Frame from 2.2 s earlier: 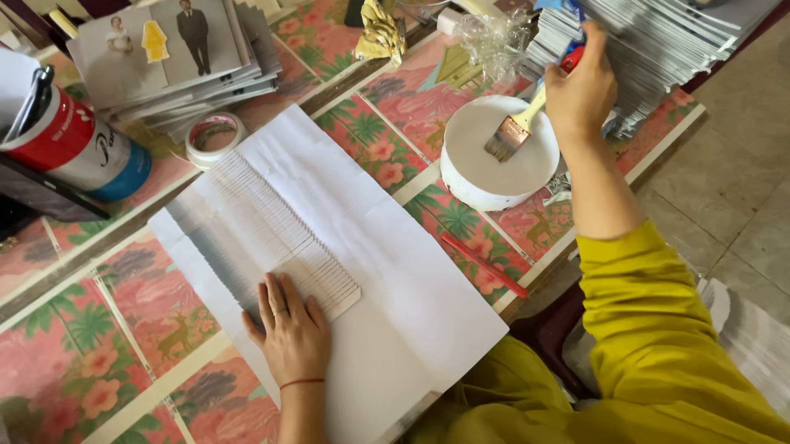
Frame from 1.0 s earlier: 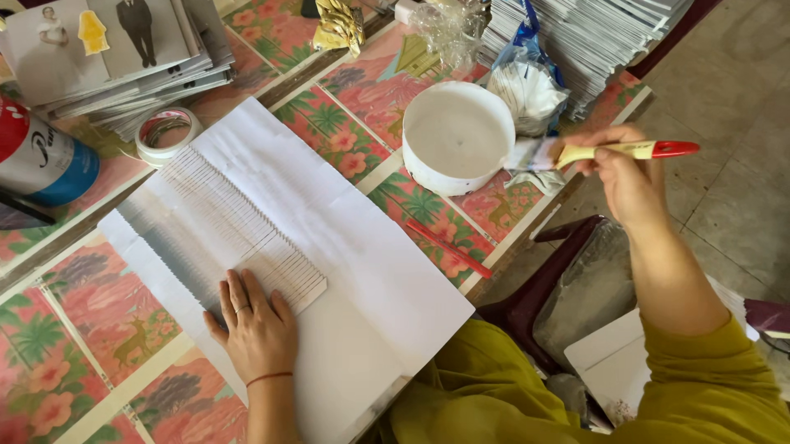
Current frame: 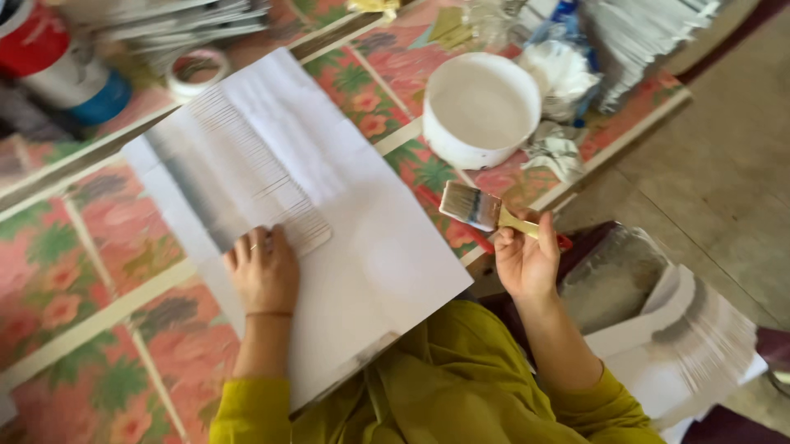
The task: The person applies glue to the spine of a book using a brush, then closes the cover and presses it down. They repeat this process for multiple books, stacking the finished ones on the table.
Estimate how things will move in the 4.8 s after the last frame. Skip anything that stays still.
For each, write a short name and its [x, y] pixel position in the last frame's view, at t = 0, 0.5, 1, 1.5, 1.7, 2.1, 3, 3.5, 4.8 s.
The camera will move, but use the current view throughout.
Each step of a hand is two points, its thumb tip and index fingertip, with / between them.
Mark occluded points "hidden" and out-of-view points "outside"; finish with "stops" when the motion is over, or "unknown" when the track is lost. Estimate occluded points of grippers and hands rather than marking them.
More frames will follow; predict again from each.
paintbrush with cream and red handle: [504, 217] [568, 110] [595, 235] [494, 382] [474, 384] [500, 373] [474, 334] [405, 338] [626, 273]
white floral card envelope: [358, 284] [357, 291] [363, 291] [360, 291] [362, 292] [362, 297] [361, 294] [333, 311] [303, 345]
left hand: [279, 241]/[278, 236] [370, 324]/[362, 302] [403, 364]/[366, 310] [402, 348]/[393, 313] [401, 347]/[395, 313] [400, 347]/[395, 314] [399, 357]/[390, 322] [326, 356]/[300, 334] [365, 398]/[381, 406]
right hand: [550, 215]/[528, 217] [596, 106]/[587, 101] [638, 230]/[635, 236] [492, 389]/[486, 389] [478, 394]/[469, 389] [493, 382]/[492, 372] [427, 306]/[424, 297] [387, 329]/[371, 291] [672, 297]/[633, 268]

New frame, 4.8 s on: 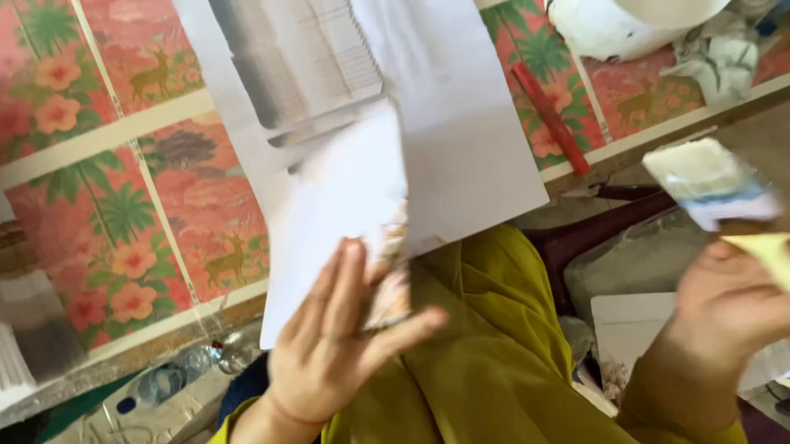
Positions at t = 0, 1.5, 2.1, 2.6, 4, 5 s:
paintbrush with cream and red handle: [759, 234] [572, 239] [440, 242] [483, 211] [530, 297] [449, 239]
white floral card envelope: [336, 222] [318, 214] [219, 184] [361, 205] [317, 208] [275, 225]
white floral card envelope: [438, 173] [456, 164] [363, 195] [433, 218] hidden hidden
white floral card envelope: hidden hidden hidden hidden [430, 172] [371, 193]
left hand: [407, 298]/[437, 314] [409, 276]/[392, 268] [264, 299]/[255, 291] [402, 268]/[412, 260] [408, 268]/[390, 245] [363, 278]/[377, 275]
right hand: outside/[769, 231] [548, 197]/[540, 197] [425, 238]/[417, 185] [437, 185]/[420, 183] [519, 307]/[523, 297] [432, 236]/[420, 178]

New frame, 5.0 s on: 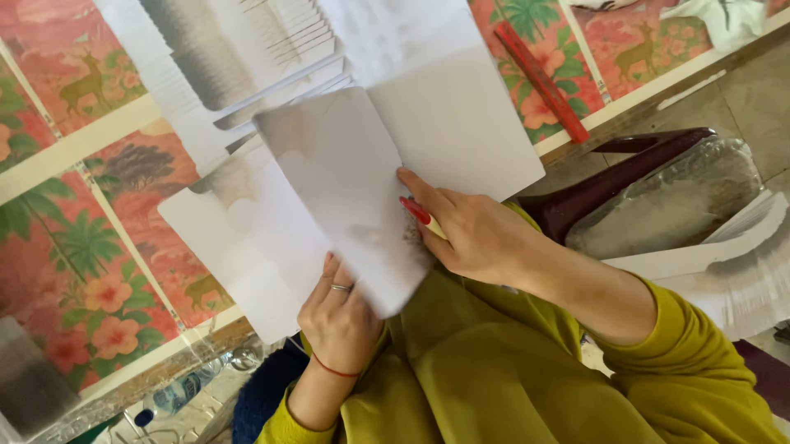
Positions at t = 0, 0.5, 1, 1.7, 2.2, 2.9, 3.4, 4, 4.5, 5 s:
paintbrush with cream and red handle: [442, 232] [438, 232] [433, 232] [587, 123] [511, 285] [577, 265] [571, 247] [448, 242] stops
white floral card envelope: [253, 241] [164, 204] [264, 206] [302, 229] [262, 221] [262, 222] [261, 227] [229, 235] [184, 218] [243, 206]
white floral card envelope: [352, 191] [346, 199] [377, 174] [389, 189] [340, 166] [341, 170] [351, 178] hidden hidden hidden
white floral card envelope: hidden hidden hidden hidden [413, 161] [413, 161] [435, 168] [348, 199] [336, 198] [382, 176]
left hand: [355, 283]/[370, 277] [249, 300]/[229, 324] [345, 269]/[356, 281] [369, 314]/[411, 301] [389, 277]/[360, 255] [386, 284]/[359, 281] [387, 288]/[361, 299] [322, 291]/[335, 302] [304, 358]/[254, 336] [358, 271]/[345, 264]
right hand: [424, 230]/[404, 169] [415, 233]/[397, 175] [421, 235]/[396, 172] [548, 37]/[537, 32] [498, 306]/[499, 298] [560, 271]/[564, 262] [523, 217]/[498, 225] [440, 248]/[413, 196] [439, 253]/[408, 200] [436, 236]/[405, 196]

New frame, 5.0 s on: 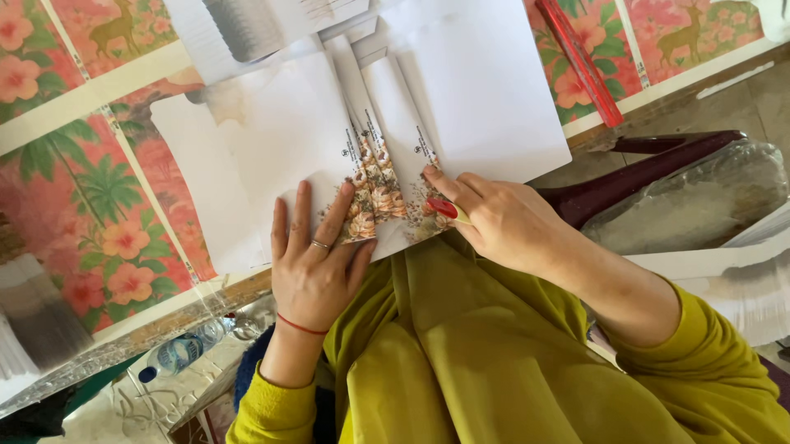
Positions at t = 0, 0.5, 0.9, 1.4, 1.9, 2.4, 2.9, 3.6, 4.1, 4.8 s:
paintbrush with cream and red handle: [462, 217] [506, 207] [462, 84] [682, 130] [517, 262] [515, 262] [569, 278] [644, 210] [471, 203] [437, 208]
white floral card envelope: [265, 160] [269, 159] [274, 156] [332, 189] [293, 190] [292, 184] [295, 186] [287, 179] [283, 184] [240, 163]
white floral card envelope: [407, 142] [410, 147] [413, 145] [444, 166] [378, 135] [379, 137] [377, 144] [380, 143] hidden hidden
white floral card envelope: hidden hidden hidden hidden [437, 130] [437, 130] [437, 130] [447, 132] [380, 162] [356, 168]
left hand: [375, 236]/[362, 229] [376, 237]/[359, 234] [377, 240]/[357, 252] [423, 260]/[416, 240] [403, 237]/[392, 222] [395, 240]/[391, 222] [399, 243]/[386, 227] [386, 243]/[386, 233] [384, 244]/[389, 232] [307, 286]/[288, 308]
right hand: [455, 209]/[427, 165] [463, 204]/[443, 184] [413, 75]/[401, 87] [740, 49]/[688, 16] [509, 274]/[509, 271] [503, 275]/[508, 265] [566, 298]/[570, 282] [618, 174]/[590, 163] [444, 188]/[431, 134] [428, 213]/[426, 144]

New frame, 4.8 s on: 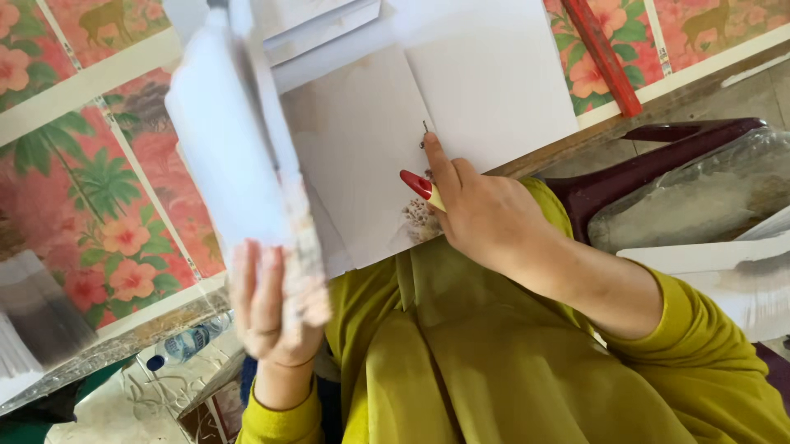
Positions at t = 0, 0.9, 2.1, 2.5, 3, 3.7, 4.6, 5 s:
paintbrush with cream and red handle: [442, 203] [669, 58] [640, 234] [567, 250] [519, 264] [621, 213] [459, 202] [528, 152]
white floral card envelope: [235, 160] [265, 159] [71, 181] [100, 183] stops
white floral card envelope: [358, 160] [371, 113] hidden hidden hidden hidden hidden hidden
white floral card envelope: hidden hidden [414, 108] [433, 127] [430, 121] [446, 129] [376, 142] [376, 149]
left hand: [308, 288]/[287, 314] [363, 273]/[340, 252] [265, 190]/[222, 144] [441, 214]/[455, 165] [448, 207]/[467, 171] [468, 228]/[474, 174] [373, 198]/[355, 159] [374, 204]/[407, 185]
right hand: [433, 209]/[431, 137] outside [632, 258]/[643, 236] [551, 267]/[557, 258] [519, 286]/[527, 277] [629, 159]/[598, 154] [459, 193]/[449, 140] [467, 126]/[451, 117]

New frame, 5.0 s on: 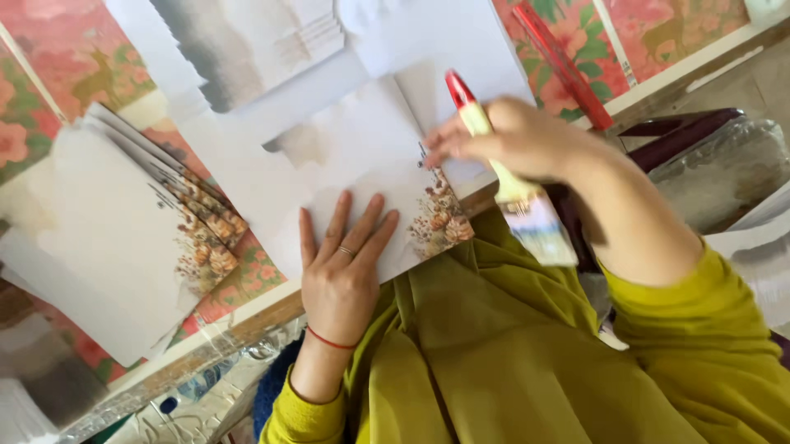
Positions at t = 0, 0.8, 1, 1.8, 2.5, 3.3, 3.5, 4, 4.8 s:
paintbrush with cream and red handle: [509, 175] [756, 132] [574, 244] [541, 263] [640, 213] [434, 221] [440, 212] [478, 77] [541, 269]
white floral card envelope: [364, 185] [229, 174] [280, 202] [308, 209] [287, 205] [261, 219] [324, 209] [322, 211] [290, 232]
white floral card envelope: hidden [416, 143] [416, 143] [416, 143] [431, 153] [362, 188] [411, 168] [422, 177] [385, 181]
left hand: [367, 237]/[397, 217] [354, 245]/[337, 202] [421, 254]/[384, 239] [423, 259]/[394, 232] [384, 263]/[371, 239] [309, 320]/[282, 350] [382, 285]/[388, 265] [400, 276]/[431, 260] [401, 271]/[394, 260]
right hand: [447, 157]/[432, 147] outside/[774, 140] [568, 267]/[567, 262] [530, 273]/[530, 267] [604, 188]/[575, 172] [426, 225]/[416, 160] [430, 219]/[413, 157] [427, 44]/[403, 46] [526, 289]/[527, 282]

